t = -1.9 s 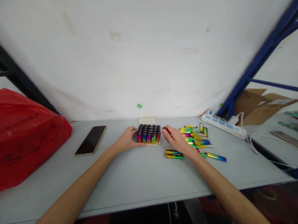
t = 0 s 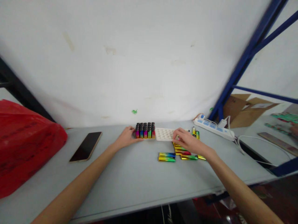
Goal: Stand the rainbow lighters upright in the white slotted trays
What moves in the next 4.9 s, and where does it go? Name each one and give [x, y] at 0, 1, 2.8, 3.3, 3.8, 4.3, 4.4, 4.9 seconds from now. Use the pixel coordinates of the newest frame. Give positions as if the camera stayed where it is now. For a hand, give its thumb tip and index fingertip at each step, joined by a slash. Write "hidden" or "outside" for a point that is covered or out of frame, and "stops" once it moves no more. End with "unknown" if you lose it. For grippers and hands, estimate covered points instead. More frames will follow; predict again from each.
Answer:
white slotted tray: [165, 134] [153, 144] [152, 148] stops
gold and silver lighter: hidden [183, 130] hidden [157, 135] [144, 139] stops
left hand: [144, 140]/[138, 136] [147, 153]/[144, 141] [147, 157]/[145, 144] stops
right hand: [174, 140]/[174, 140] [183, 131]/[181, 131] unknown

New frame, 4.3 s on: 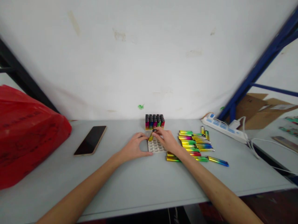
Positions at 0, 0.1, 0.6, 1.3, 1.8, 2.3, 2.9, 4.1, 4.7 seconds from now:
gold and green lighter: [185, 131] [185, 131] [185, 131] [178, 124] [164, 130] [165, 133] [157, 138] [150, 137] [150, 137]
gold and green lighter: [185, 134] [185, 134] [185, 134] hidden hidden hidden hidden [182, 131] [162, 135]
right hand: [152, 134]/[151, 133] [150, 136]/[150, 135] [186, 129]/[183, 126] [177, 122]/[176, 123] [160, 128]/[162, 135] [160, 132]/[164, 139] [154, 135]/[159, 141] [182, 132]/[181, 131] [160, 130]/[159, 135]

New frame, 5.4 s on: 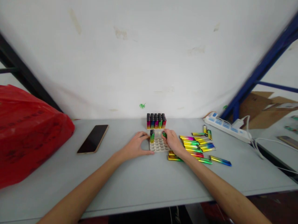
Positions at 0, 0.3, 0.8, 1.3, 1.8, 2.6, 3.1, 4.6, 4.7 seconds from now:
gold and green lighter: [164, 134] [164, 136] [163, 133] [155, 141] [152, 139] stops
gold and magenta lighter: [187, 138] [187, 138] [187, 138] [187, 138] [187, 138] [186, 137] [183, 130] [165, 132] [163, 133]
right hand: [163, 128]/[166, 139] [161, 128]/[165, 140] [161, 127]/[159, 137] [154, 138]/[157, 140] [152, 140]/[154, 139] [186, 136]/[185, 135] [182, 131]/[181, 131] [159, 132]/[163, 138] [159, 134]/[161, 139]

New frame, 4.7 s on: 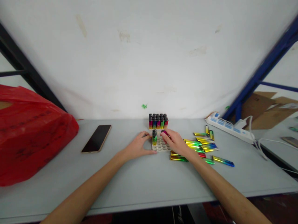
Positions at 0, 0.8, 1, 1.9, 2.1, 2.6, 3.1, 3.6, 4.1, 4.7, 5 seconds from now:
gold and magenta lighter: [165, 133] [156, 142] stops
gold and green lighter: [192, 141] [192, 141] [192, 141] [190, 138] [186, 128] [172, 131] [170, 134] [167, 133] [157, 145] [153, 145] [153, 145]
right hand: [161, 134]/[164, 139] [154, 143]/[158, 144] [163, 137]/[165, 139] [188, 140]/[189, 139] [184, 128]/[183, 127] [169, 127]/[168, 133] [163, 131]/[169, 140] [162, 134]/[166, 139] [156, 144]/[161, 148] [177, 143]/[178, 144] [182, 154]/[180, 152]

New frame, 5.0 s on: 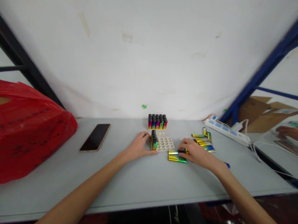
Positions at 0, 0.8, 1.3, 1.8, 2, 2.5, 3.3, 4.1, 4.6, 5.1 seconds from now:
gold and blue lighter: [177, 152] [169, 126] [169, 134] [163, 132] [162, 136] [157, 136] stops
gold and green lighter: [177, 159] [177, 159] [177, 159] [177, 159] [177, 159] [177, 159] [181, 142] [162, 134] [170, 137] [169, 137]
right hand: [180, 154]/[178, 153] [169, 120]/[167, 124] [162, 132]/[168, 140] [160, 132]/[161, 137] [159, 133]/[161, 138] [157, 136]/[158, 135] [181, 142]/[181, 140] [160, 134]/[160, 137] [163, 135]/[168, 142] [162, 134]/[167, 143]

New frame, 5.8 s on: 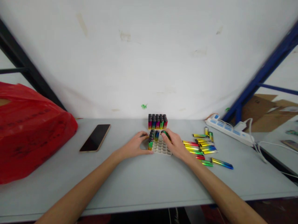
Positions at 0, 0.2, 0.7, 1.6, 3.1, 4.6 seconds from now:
gold and green lighter: [167, 134] [164, 137] [159, 138] [156, 138] stops
gold and green lighter: [199, 136] [199, 136] [199, 136] [200, 136] [178, 135] [180, 124]
bunch of rainbow lighters: [200, 148] [200, 148] [200, 148] [200, 148] [194, 150] [188, 149]
right hand: [162, 135]/[161, 137] [162, 136]/[162, 139] [160, 137]/[163, 142] [199, 133]/[199, 134] [200, 145]/[196, 137] [182, 123]/[180, 122]

